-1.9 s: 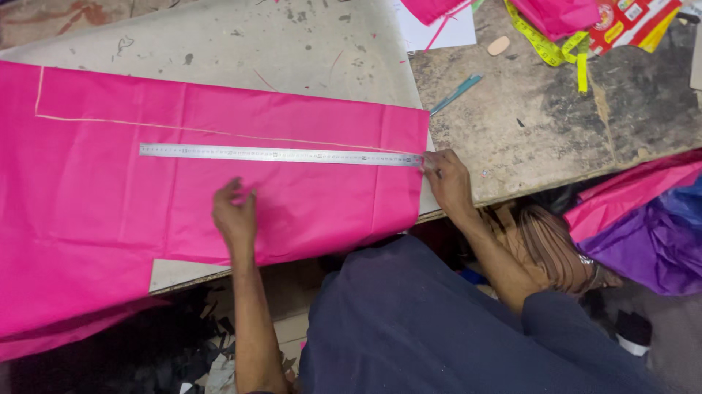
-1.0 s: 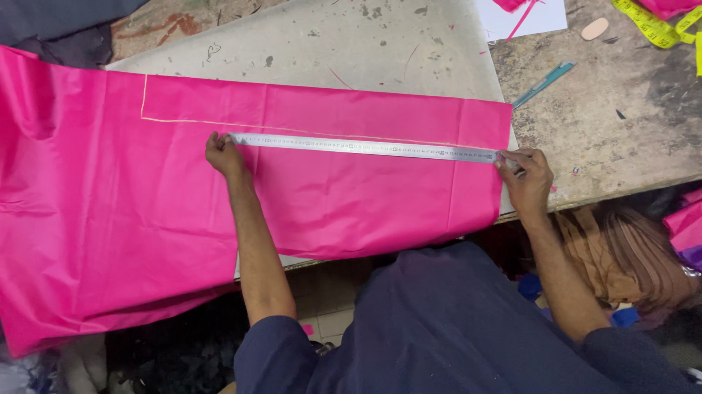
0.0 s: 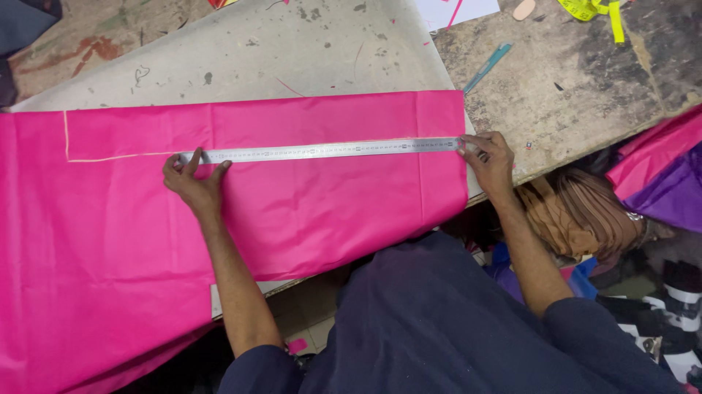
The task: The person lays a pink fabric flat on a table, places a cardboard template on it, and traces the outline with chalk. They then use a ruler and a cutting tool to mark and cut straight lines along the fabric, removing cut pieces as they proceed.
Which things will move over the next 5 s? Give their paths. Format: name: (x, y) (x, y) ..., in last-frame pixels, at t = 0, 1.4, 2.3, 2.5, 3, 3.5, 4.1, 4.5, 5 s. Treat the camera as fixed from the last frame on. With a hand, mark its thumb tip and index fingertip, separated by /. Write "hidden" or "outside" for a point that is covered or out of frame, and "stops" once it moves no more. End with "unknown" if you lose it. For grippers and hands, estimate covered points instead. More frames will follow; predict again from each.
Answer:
steel ruler: (327, 150) (328, 151) (313, 149) (312, 150) (304, 152) (303, 150) (317, 145) stops
teal craft knife: (488, 68) (488, 68) (488, 68) (488, 68) (488, 68) (474, 74) (301, 118) (179, 144) (182, 147)
left hand: (232, 162)/(196, 151) (230, 162)/(182, 151) (309, 155)/(256, 147) (312, 158)/(259, 143) (313, 155)/(258, 142) (303, 150)/(237, 152) (255, 147)/(179, 152) (276, 150)/(194, 152) (282, 155)/(198, 153)
right hand: (459, 152)/(463, 136) (462, 150)/(464, 135) (449, 147)/(443, 139) (448, 148)/(442, 139) (453, 138)/(443, 131) (475, 78)/(469, 70) (308, 121)/(288, 115) (191, 145)/(176, 140) (195, 147)/(185, 142)

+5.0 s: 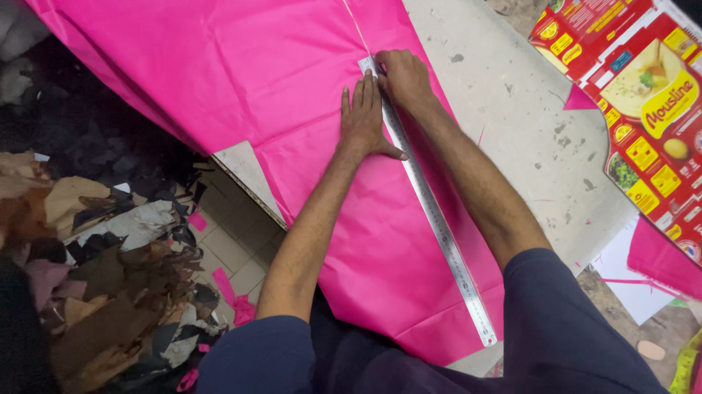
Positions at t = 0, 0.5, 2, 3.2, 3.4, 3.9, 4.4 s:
steel ruler: (426, 199) (419, 192) (425, 194) (429, 224) (424, 228) (407, 195) (380, 124)
teal craft knife: (380, 68) (462, 256) (492, 337) (496, 344) (505, 351) (493, 300) (457, 244)
left hand: (401, 162)/(372, 79) (398, 158)/(370, 77) (420, 209)/(430, 181) (338, 30)/outside (329, 19)/(338, 3) (325, 19)/outside (333, 39)/(326, 2)
right hand: (378, 74)/(379, 63) (455, 258)/(453, 239) (472, 325)/(489, 313) (492, 357)/(498, 342) (493, 353)/(494, 338) (478, 304)/(483, 301) (444, 250)/(443, 250)

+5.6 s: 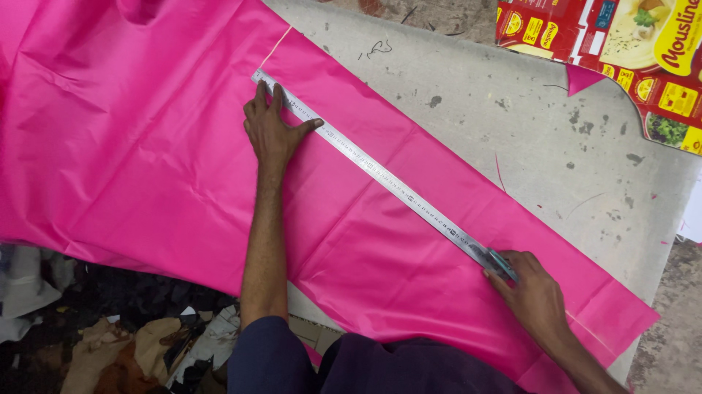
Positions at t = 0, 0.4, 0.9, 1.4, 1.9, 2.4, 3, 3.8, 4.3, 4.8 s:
steel ruler: (375, 171) (377, 171) (379, 170) (389, 167) (386, 166) (385, 165) (390, 163) (386, 168) (385, 168) (391, 166)
teal craft knife: (501, 265) (491, 265) (505, 250) (314, 92) (287, 69) (337, 113) (402, 154) (285, 45) (298, 32) outside
left hand: (320, 128)/(276, 89) (321, 127)/(276, 88) (325, 128)/(279, 82) (331, 126)/(267, 75) (338, 131)/(277, 80) (340, 135)/(279, 80) (341, 127)/(303, 73) (346, 133)/(303, 79) stops
right hand: (487, 273)/(501, 258) (488, 275)/(499, 260) (497, 257)/(501, 245) (315, 100)/(308, 85) (283, 75)/(288, 67) (337, 120)/(336, 113) (394, 154)/(388, 141) (292, 43)/(286, 41) (288, 56)/(282, 49) outside

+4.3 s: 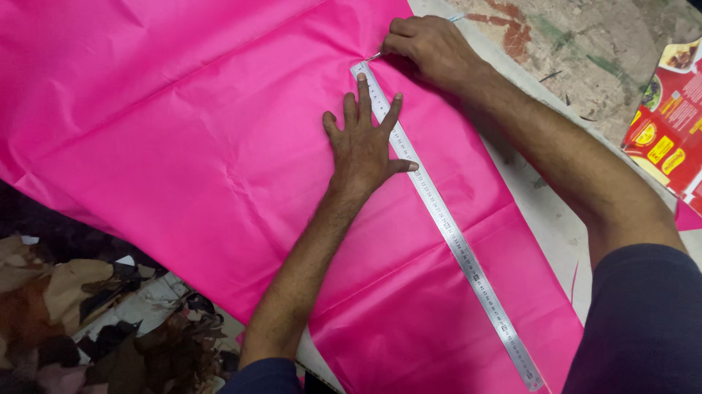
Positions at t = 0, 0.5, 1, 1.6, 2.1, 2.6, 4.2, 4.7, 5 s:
steel ruler: (448, 227) (448, 215) (445, 203) (421, 187) (405, 177) (410, 166) stops
teal craft knife: (415, 37) (536, 3) (468, 48) (669, 170) (522, 245) (382, 123) outside stops
pink fabric strip: (494, 219) (494, 219) (509, 230) (519, 200) (503, 249) (520, 291) outside outside outside
left hand: (415, 172)/(397, 95) (414, 165)/(397, 87) (409, 156)/(372, 71) (402, 154)/(368, 70) (396, 132)/(401, 111) (404, 153)/(414, 124) unknown
right hand: (392, 59)/(390, 50) (493, 20)/(489, 12) (454, 79)/(471, 69) (669, 220)/(677, 208) (552, 310)/(561, 294) (448, 196)/(449, 179) outside outside outside

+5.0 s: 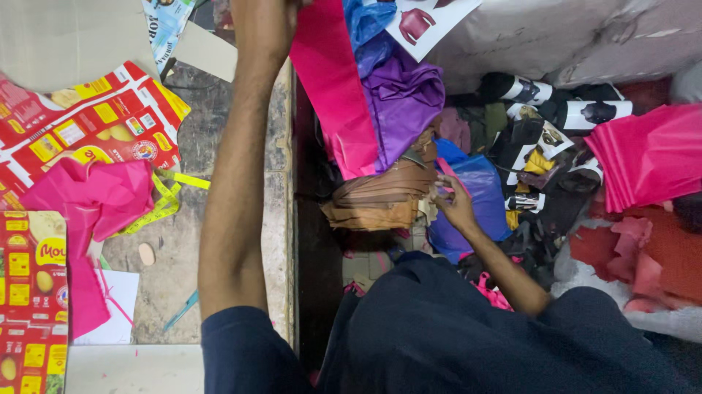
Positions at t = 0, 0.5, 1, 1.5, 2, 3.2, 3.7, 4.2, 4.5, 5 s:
right hand: (429, 196)/(436, 172) (412, 263)/(406, 247) (373, 258)/(362, 251) (255, 349)/(254, 329) (258, 334)/(263, 319) (275, 313)/(275, 312) (196, 319)/(198, 318) (189, 325)/(195, 317) (192, 324)/(192, 316) (263, 367)/(236, 353)

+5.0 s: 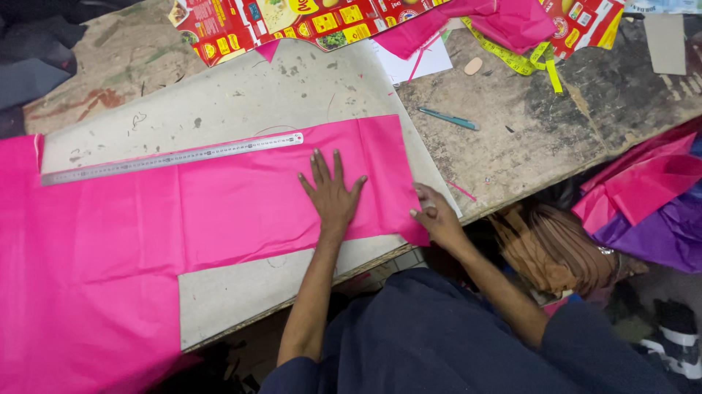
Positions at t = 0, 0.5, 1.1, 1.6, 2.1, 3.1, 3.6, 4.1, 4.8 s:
steel ruler: (175, 159) (175, 159) (175, 159) (173, 158) (179, 152) (207, 121) (277, 185) (291, 193) (287, 197)
large pink fabric sheet: (137, 241) (134, 239) (115, 252) stops
left hand: (365, 177)/(332, 150) (387, 156)/(350, 134) (236, 222)/(217, 207) (234, 216)/(198, 201) (237, 216)/(201, 202) (233, 210)/(200, 198) (151, 220)/(126, 232) (170, 229)/(152, 213) (172, 228)/(151, 208)
right hand: (411, 215)/(414, 185) (420, 236)/(417, 216) (363, 202)/(348, 195) (295, 141)/(291, 131) (303, 130)/(300, 118) (324, 63)/(322, 63) (414, 152)/(411, 152) (415, 169)/(418, 161) (415, 179)/(412, 165)

